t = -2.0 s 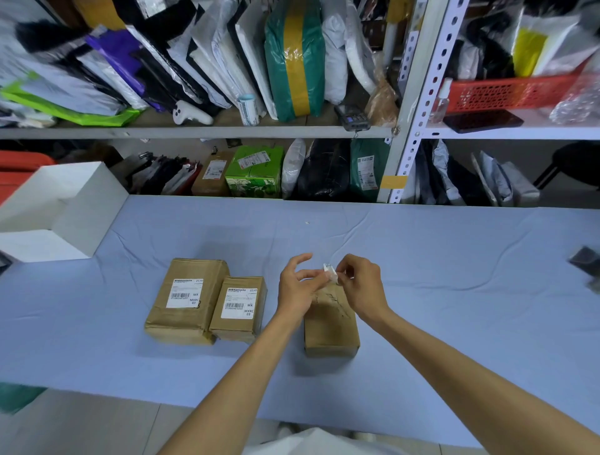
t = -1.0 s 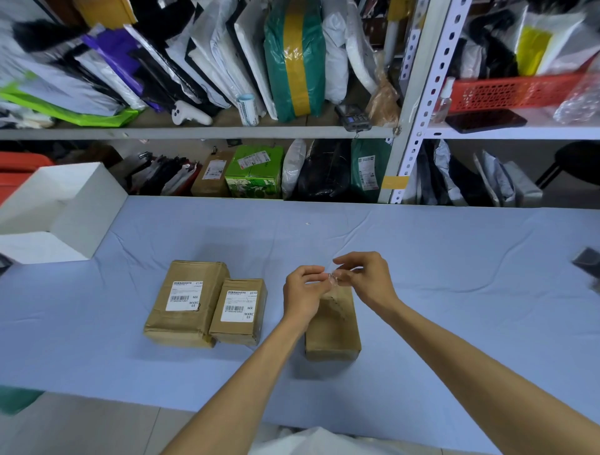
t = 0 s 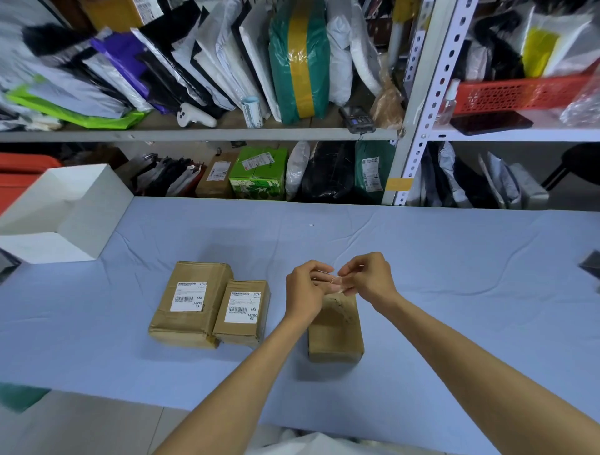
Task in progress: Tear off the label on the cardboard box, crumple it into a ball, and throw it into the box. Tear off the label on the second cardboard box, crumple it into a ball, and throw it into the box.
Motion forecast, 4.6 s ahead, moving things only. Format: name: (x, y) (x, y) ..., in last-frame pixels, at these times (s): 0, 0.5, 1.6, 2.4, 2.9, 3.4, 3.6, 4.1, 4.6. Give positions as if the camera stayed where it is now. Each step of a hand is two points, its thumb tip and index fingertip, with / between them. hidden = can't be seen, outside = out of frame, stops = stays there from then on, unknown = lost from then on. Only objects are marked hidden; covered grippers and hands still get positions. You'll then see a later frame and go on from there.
crumpled white label: (337, 281) (330, 273) (291, 278) (143, 294) (103, 270) hidden hidden hidden (62, 229)
left hand: (339, 287)/(335, 275) (338, 277)/(329, 265) (287, 289)/(287, 278) (60, 324)/(58, 317) (8, 281)/(2, 274) outside outside outside (69, 208)/(77, 206)
right hand: (339, 282)/(344, 279) (335, 271)/(326, 270) (296, 280)/(295, 279) (62, 316)/(65, 312) (15, 276)/(10, 274) (6, 197)/outside outside (4, 193)/(5, 187) (85, 208)/(92, 196)

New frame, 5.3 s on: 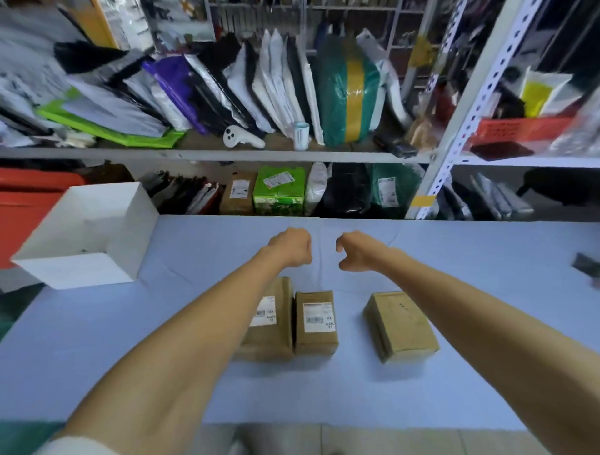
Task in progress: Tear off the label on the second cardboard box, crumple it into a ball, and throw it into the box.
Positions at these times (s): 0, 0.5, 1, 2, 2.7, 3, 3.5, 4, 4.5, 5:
small cardboard box: (316, 322) (316, 322) (316, 322) (362, 316) (355, 309) stops
white barcode label: (319, 317) (319, 317) (319, 317) (364, 314) (357, 307) stops
left hand: (304, 256)/(306, 257) (290, 274)/(294, 275) (298, 307)/(304, 298) (352, 318)/(341, 293) (347, 311)/(341, 293) (345, 311)/(340, 295) (344, 311)/(343, 297) (344, 312)/(342, 299) (345, 312)/(342, 298) (342, 304)/(339, 296)
right hand: (346, 261)/(340, 248) (338, 278)/(332, 263) (321, 324)/(333, 275) (375, 323)/(374, 285) (364, 320)/(370, 280) stops

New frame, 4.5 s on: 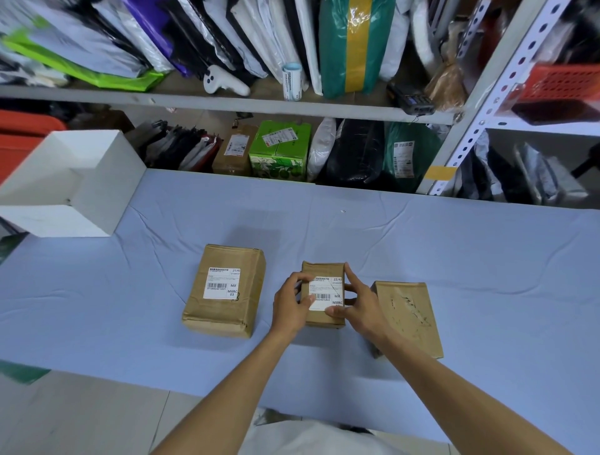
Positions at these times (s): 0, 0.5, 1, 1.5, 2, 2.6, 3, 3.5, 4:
left hand: (312, 296)/(311, 280) (310, 287)/(308, 277) (313, 280)/(310, 280) (308, 280)/(306, 281) (310, 280)/(307, 282) (310, 288)/(305, 272) (310, 287)/(311, 282) stops
right hand: (327, 312)/(346, 265) (329, 313)/(346, 266) (329, 315)/(346, 266) (326, 332)/(344, 266) (327, 333)/(344, 266) (326, 329)/(341, 266) (326, 332)/(341, 266) (330, 326)/(341, 268) (327, 326)/(341, 272)

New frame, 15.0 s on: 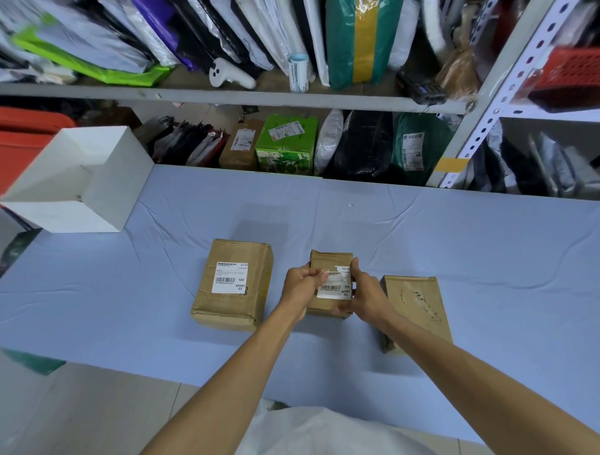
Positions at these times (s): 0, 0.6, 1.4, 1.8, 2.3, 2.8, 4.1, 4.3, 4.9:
white barcode label: (335, 285) (336, 279) (340, 281) (334, 275) (276, 238) (302, 264) (297, 264) (298, 262) (302, 257)
left hand: (327, 274)/(331, 270) (330, 270)/(334, 271) (329, 266)/(331, 268) (323, 273)/(320, 262) (316, 281)/(283, 241) (318, 279)/(307, 259) (330, 293)/(322, 259) (325, 285)/(318, 259) (330, 289)/(332, 272)
right hand: (335, 311)/(357, 256) (336, 298)/(344, 256) (349, 276)/(345, 259) (341, 313)/(359, 255) (336, 316)/(354, 257) (330, 305)/(341, 278) (327, 303)/(339, 276) (333, 309)/(342, 280) (330, 305)/(345, 281)

